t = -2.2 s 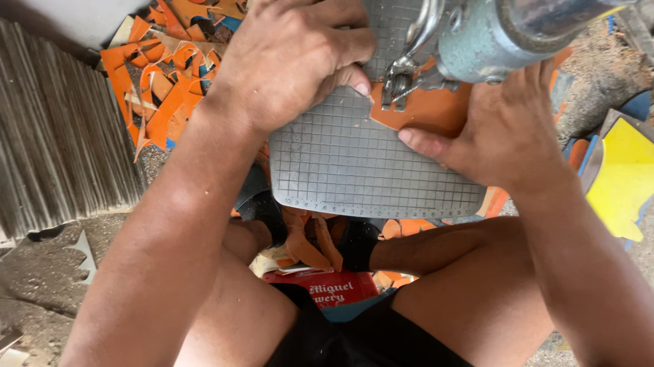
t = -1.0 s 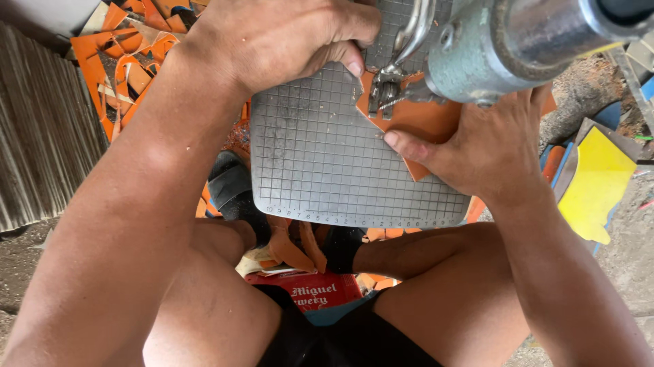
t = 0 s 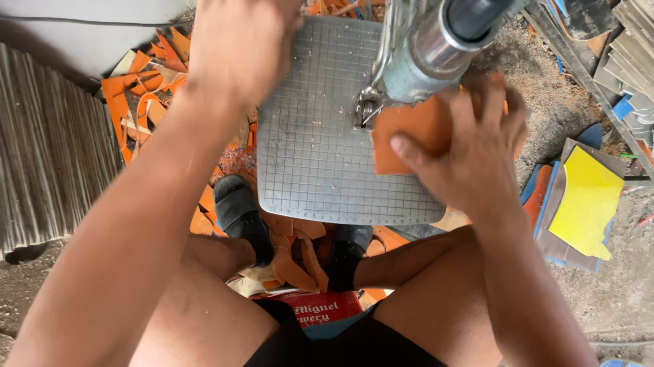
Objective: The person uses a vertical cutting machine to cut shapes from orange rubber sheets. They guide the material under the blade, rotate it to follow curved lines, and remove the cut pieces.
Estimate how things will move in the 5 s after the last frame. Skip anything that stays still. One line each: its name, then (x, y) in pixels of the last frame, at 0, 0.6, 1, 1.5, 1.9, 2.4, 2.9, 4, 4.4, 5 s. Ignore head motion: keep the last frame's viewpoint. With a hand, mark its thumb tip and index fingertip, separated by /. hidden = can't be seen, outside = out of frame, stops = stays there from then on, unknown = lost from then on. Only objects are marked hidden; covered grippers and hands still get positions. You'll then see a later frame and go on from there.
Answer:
small orange rubber piece: (424, 133) (386, 212) (370, 202) (369, 198) (369, 191) (365, 184) (368, 176) (372, 153) (374, 151) (383, 147)
left hand: (301, 17)/(294, 8) (342, 238)/(340, 169) (366, 257)/(326, 172) (387, 284)/(344, 193) (388, 278)/(349, 187) (374, 271)/(342, 180) (379, 261)/(347, 169) (378, 235)/(349, 141) (380, 233)/(350, 138) (380, 226)/(347, 168)
right hand: (386, 147)/(436, 83) (390, 265)/(409, 190) (377, 247)/(396, 182) (383, 232)/(396, 177) (395, 212)/(398, 171) (393, 203)/(393, 167) (400, 188)/(395, 155) (399, 162)/(396, 123) (398, 162)/(396, 125) (401, 224)/(402, 146)

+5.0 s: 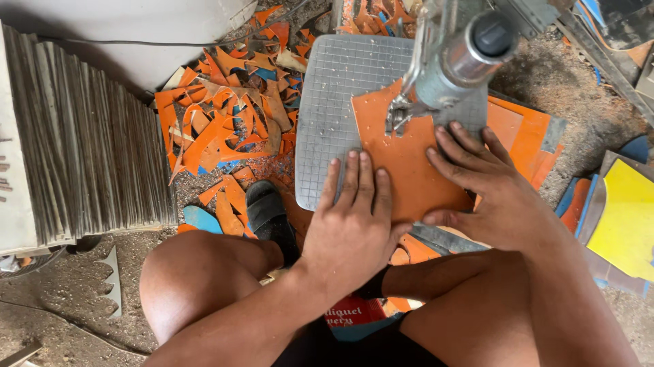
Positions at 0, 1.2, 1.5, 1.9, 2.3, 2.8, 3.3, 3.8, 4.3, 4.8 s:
small orange rubber piece: (411, 153) (413, 144) (408, 142) (407, 138) (410, 132) (411, 123) (413, 115) (415, 107) (414, 102) (415, 121)
left hand: (407, 228)/(377, 172) (394, 217)/(375, 157) (389, 214)/(374, 151) (378, 203)/(371, 139) (377, 193)/(372, 127) (376, 176)/(373, 117) (377, 163)/(376, 107) (369, 152)/(379, 104) (363, 136)/(385, 100) (373, 142)/(374, 115)
right hand: (427, 227)/(429, 153) (412, 219)/(428, 151) (405, 219)/(428, 151) (391, 216)/(424, 150) (391, 205)/(424, 141) (387, 192)/(424, 132) (389, 180)/(422, 125) (387, 170)/(421, 123) (384, 161)/(428, 135) (431, 159)/(434, 127)

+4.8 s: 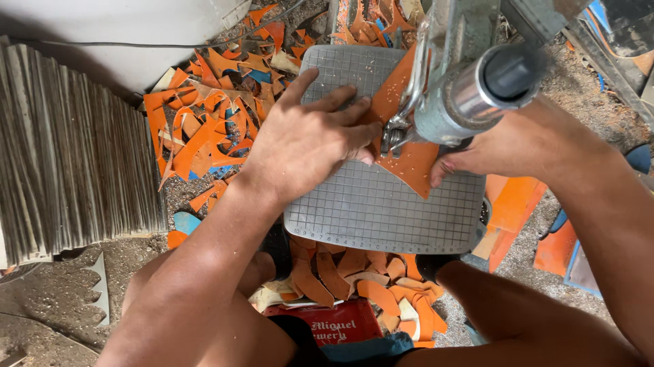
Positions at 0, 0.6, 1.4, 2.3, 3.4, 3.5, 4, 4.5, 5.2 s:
small orange rubber piece: (414, 138) (416, 143) (417, 140) (422, 141) (428, 143) (429, 146) (433, 149) (424, 161) (424, 161)
left hand: (368, 160)/(370, 130) (370, 144)/(381, 100) (379, 120)/(373, 71) (402, 202)/(386, 199) (392, 189)/(384, 185) (388, 188)/(383, 184) (378, 180)/(380, 175) (354, 163)/(372, 155) (367, 143)/(380, 135)
right hand: (430, 177)/(434, 143) (430, 169)/(435, 148) (420, 181)/(423, 127) (426, 193)/(416, 107) (406, 191)/(425, 120) (407, 190)/(426, 124) (397, 186)/(423, 142) (413, 193)/(433, 154) (405, 181)/(425, 149)

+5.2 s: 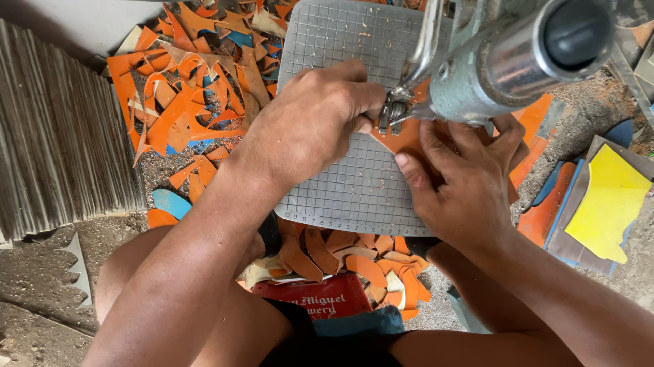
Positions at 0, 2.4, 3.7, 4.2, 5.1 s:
small orange rubber piece: (424, 138) (445, 120) hidden hidden hidden
large stained orange rubber sheet: hidden hidden (484, 136) (545, 129) (317, 250)
curved orange rubber offcut: hidden (363, 3) (139, 66) stops
left hand: (363, 117)/(377, 109) (331, 38)/(334, 20) (359, 217)/(348, 213) (394, 251)/(382, 241) (272, 351)/(252, 297)
right hand: (402, 160)/(424, 124) (450, 152)/(462, 110) (459, 183)/(463, 179) (602, 172)/(586, 158) (460, 246)/(446, 213)

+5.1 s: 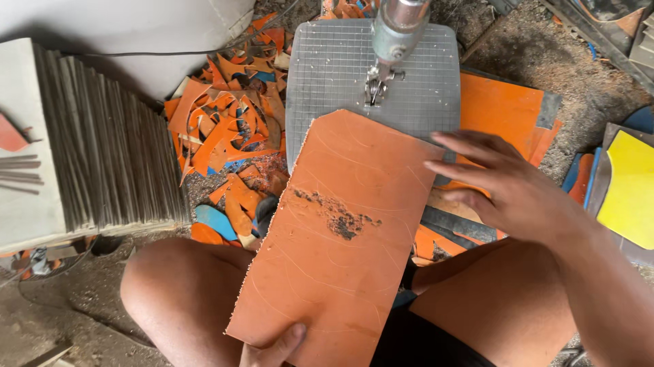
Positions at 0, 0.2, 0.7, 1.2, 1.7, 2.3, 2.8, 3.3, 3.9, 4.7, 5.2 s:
large stained orange rubber sheet: (335, 236) (323, 228) (327, 218) (272, 154) (264, 121) (263, 93) (261, 87) (260, 81) (261, 76) (263, 66) (265, 66)
left hand: (298, 324)/(280, 278) (280, 307)/(273, 275) (278, 293)/(271, 285) (196, 146)/(142, 127) (342, 198)/(332, 96) (325, 176)/(335, 84) (324, 169)/(335, 75) (327, 162)/(336, 67) (324, 156)/(333, 56) (326, 143)/(324, 44) (329, 135)/(324, 43)
right hand: (451, 201)/(433, 171) (456, 175)/(427, 164) (463, 155)/(434, 151) (386, 188)/(422, 140) (364, 189)/(404, 127) (350, 180)/(398, 102) (351, 169)/(396, 102) (352, 163)/(396, 94) (352, 158)/(396, 98) (356, 144)/(410, 134) (360, 141)/(412, 131)

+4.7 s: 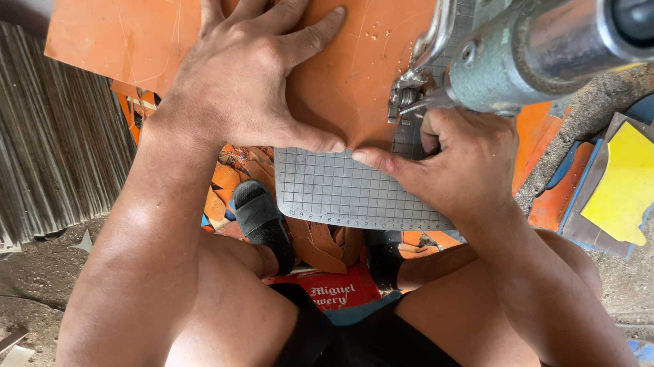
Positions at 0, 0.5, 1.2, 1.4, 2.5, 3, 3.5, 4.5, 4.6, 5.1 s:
large stained orange rubber sheet: (237, 36) (240, 33) (236, 32) (232, 42) (233, 139) (246, 159) (242, 157) (361, 239) (370, 241) (430, 249)
left hand: (326, 156)/(331, 14) (330, 145)/(331, 13) (341, 145)/(328, 9) (352, 147)/(318, 18) (377, 149)/(296, 81) (382, 143)/(313, 90) (385, 129)/(326, 77) (381, 212)/(342, 153) (375, 227)/(353, 168) (384, 306)/(391, 215)
right hand: (365, 161)/(439, 157) (370, 155)/(440, 150) (368, 146)/(420, 113) (368, 145)/(415, 87) (409, 153)/(420, 123) (407, 149)/(413, 118) (406, 146)/(414, 109) (409, 235)/(446, 204) (420, 246)/(457, 204) (482, 231)/(490, 192)

